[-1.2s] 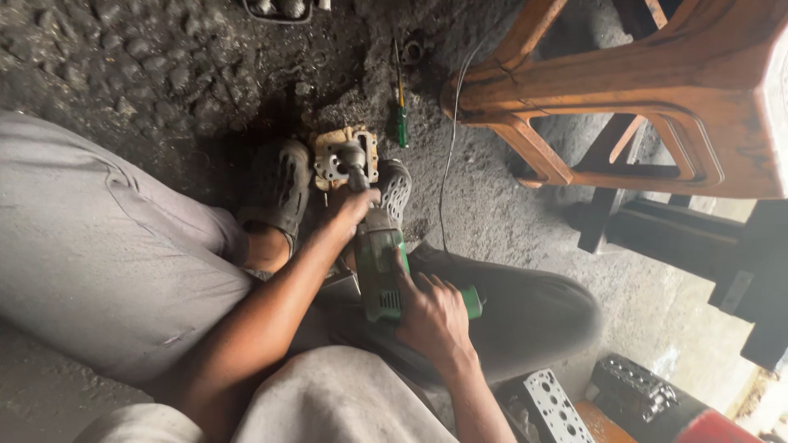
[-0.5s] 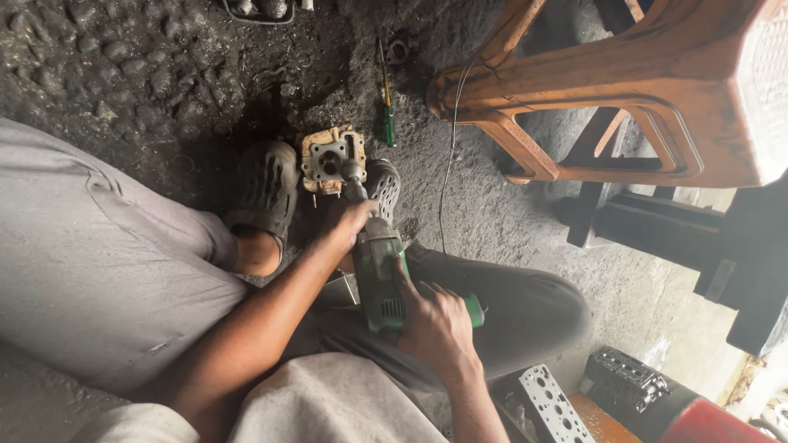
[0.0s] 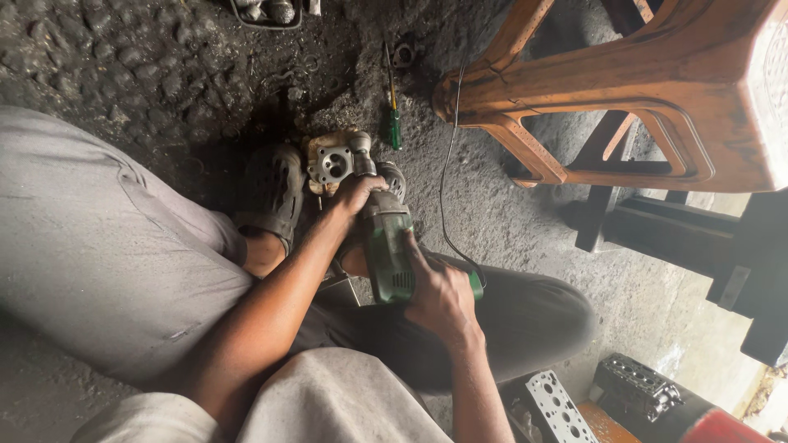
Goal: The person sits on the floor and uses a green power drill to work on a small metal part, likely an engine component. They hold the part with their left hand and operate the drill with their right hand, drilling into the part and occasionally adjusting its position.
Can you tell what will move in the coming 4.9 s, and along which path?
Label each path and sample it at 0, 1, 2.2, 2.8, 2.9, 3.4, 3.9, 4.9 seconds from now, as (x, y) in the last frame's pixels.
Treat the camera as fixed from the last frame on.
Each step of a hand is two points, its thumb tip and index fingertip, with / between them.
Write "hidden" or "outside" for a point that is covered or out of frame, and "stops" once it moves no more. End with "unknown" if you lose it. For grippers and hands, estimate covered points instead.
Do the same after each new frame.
green power drill: (388, 240) (399, 234) (396, 233) (405, 244) (406, 244) (400, 237) (393, 256) (391, 245)
left hand: (384, 183)/(381, 182) (389, 175)/(381, 177) (385, 171)/(381, 175) (390, 187)/(391, 194) (393, 188)/(391, 194) (387, 180)/(381, 181) (385, 197)/(386, 204) (388, 185)/(386, 191)
right hand: (416, 305)/(409, 231) (421, 287)/(425, 217) (412, 286)/(418, 217) (443, 298)/(430, 229) (444, 299)/(433, 231) (414, 292)/(424, 224) (427, 311)/(417, 242) (417, 303)/(411, 234)

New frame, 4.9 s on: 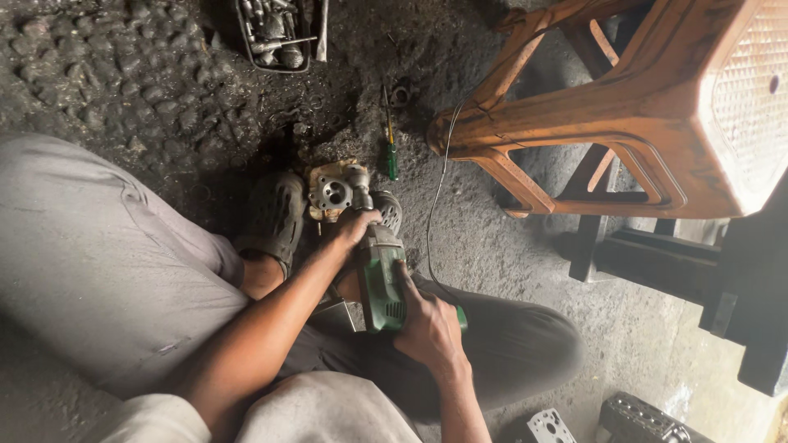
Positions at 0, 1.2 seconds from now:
left hand: (380, 214)/(379, 220) (387, 225)/(389, 233)
right hand: (405, 329)/(400, 259) (415, 344)/(410, 270)

